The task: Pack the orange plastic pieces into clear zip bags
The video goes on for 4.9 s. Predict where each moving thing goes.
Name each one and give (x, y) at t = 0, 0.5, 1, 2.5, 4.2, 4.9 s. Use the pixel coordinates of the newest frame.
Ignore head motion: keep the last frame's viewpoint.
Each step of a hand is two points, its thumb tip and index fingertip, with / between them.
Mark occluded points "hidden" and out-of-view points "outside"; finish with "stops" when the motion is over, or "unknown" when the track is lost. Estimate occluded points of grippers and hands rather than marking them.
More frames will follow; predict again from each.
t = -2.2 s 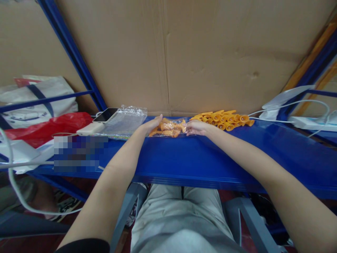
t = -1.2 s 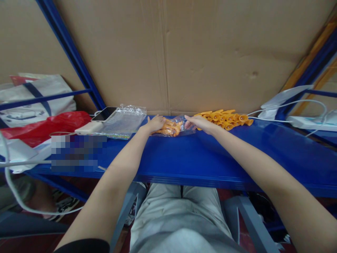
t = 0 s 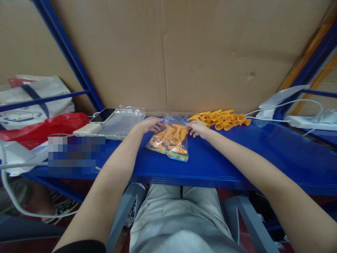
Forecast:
clear zip bag of orange pieces: (170, 138) (171, 139) (171, 137) (170, 137) (275, 127) (276, 127)
left hand: (164, 120)/(164, 124) (164, 124)/(163, 125) (161, 124)/(163, 122) (159, 116)/(162, 120) (162, 119)/(166, 114) (162, 121)/(166, 116)
right hand: (186, 125)/(186, 126) (188, 125)/(188, 124) (188, 125)/(187, 122) (163, 120)/(169, 125) (252, 114)/(263, 108) (258, 122)/(277, 119)

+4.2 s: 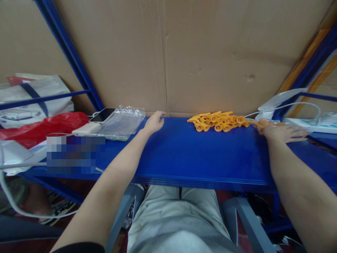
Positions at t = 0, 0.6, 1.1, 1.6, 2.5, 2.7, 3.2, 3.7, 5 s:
clear zip bag with colorful strip: hidden hidden hidden hidden hidden hidden (124, 122) (125, 122) (155, 123)
orange plastic piece: hidden hidden hidden hidden hidden hidden hidden (199, 128) (196, 120)
left hand: (162, 119)/(166, 115) (162, 121)/(166, 117) (151, 126)/(150, 121) (149, 126)/(144, 123) (147, 124)/(141, 122) (147, 124)/(141, 122) (146, 123)/(141, 121) (146, 120)/(142, 117) (170, 128)/(167, 131)
right hand: (252, 116)/(262, 110) (257, 124)/(276, 121) (258, 122)/(269, 118) (224, 107)/(221, 105) (198, 129)/(198, 126) (197, 129)/(197, 126) (197, 131)/(196, 125) (196, 131)/(194, 126) (201, 117)/(199, 118)

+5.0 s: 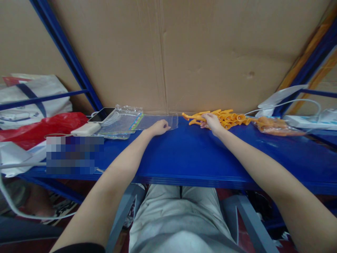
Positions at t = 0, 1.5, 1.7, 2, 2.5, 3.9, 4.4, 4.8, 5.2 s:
clear zip bag with colorful strip: (155, 122) (163, 120) (166, 122) (169, 124) stops
orange plastic piece: (196, 119) (188, 124) (188, 124) (187, 126) (181, 126) (162, 125) stops
left hand: (169, 127)/(167, 130) (173, 125)/(179, 123) (177, 126)/(184, 124) (176, 124)/(187, 119) (149, 126)/(149, 126) (160, 121)/(154, 124) (154, 122)/(149, 124) (156, 119)/(156, 116) (159, 121)/(158, 120)
right hand: (201, 116)/(199, 117) (190, 125)/(190, 123) (189, 127)/(188, 123) (187, 127)/(187, 125) (185, 127)/(185, 125) (170, 130)/(167, 123) (198, 121)/(195, 124) (205, 126)/(206, 126) (206, 127)/(205, 126)

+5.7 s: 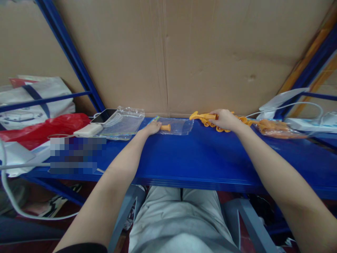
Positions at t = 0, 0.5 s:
orange plastic piece: (203, 117) (193, 127)
left hand: (161, 122)/(159, 121) (167, 125)/(166, 123)
right hand: (210, 120)/(206, 118) (199, 129)/(195, 127)

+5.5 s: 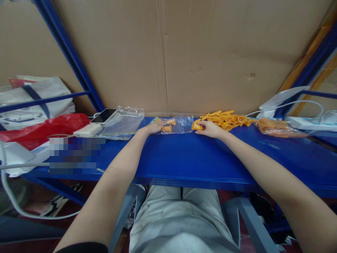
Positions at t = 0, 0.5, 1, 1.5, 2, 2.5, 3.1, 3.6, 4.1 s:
clear zip bag with colorful strip: (173, 125) (173, 125) (173, 127) (174, 131) (174, 132) (176, 133) (177, 133) (177, 132) (178, 129)
orange plastic piece: (164, 129) (164, 130) (164, 131) (163, 134) (164, 135) (168, 135) (170, 136) (171, 137) hidden
orange plastic piece: (168, 123) (169, 123) (169, 124) (170, 127) (170, 127) (175, 128) (176, 129) (177, 130) hidden
orange plastic piece: (200, 126) (201, 130) (196, 128) (192, 127) (190, 128) (191, 128) (192, 128) (188, 127) (185, 124)
left hand: (163, 124)/(166, 123) (163, 123)/(165, 123) (164, 126)/(168, 124) (166, 123)/(167, 127) (167, 123)/(167, 127) (173, 125)/(173, 123) (174, 123)/(174, 128) (173, 120)/(175, 122) unknown
right hand: (196, 132)/(194, 126) (209, 133)/(207, 135) (204, 130)/(202, 131) (200, 129)/(198, 128) (198, 131)/(196, 129) (198, 131)/(198, 129) (197, 133)/(197, 130) (196, 130)/(193, 129) (192, 124)/(192, 120)

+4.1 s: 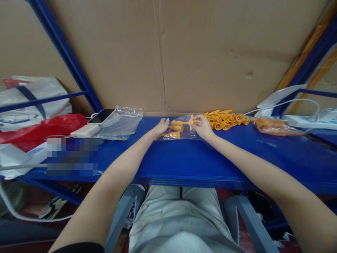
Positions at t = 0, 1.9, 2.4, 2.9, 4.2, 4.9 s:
orange plastic piece: (183, 123) (176, 124) (177, 126) (178, 126) (176, 123) (175, 122)
right hand: (191, 124)/(191, 120) (184, 125)/(187, 122) (182, 126)/(183, 128) (181, 132)/(180, 131) (184, 130)/(178, 130) (202, 124)/(201, 124)

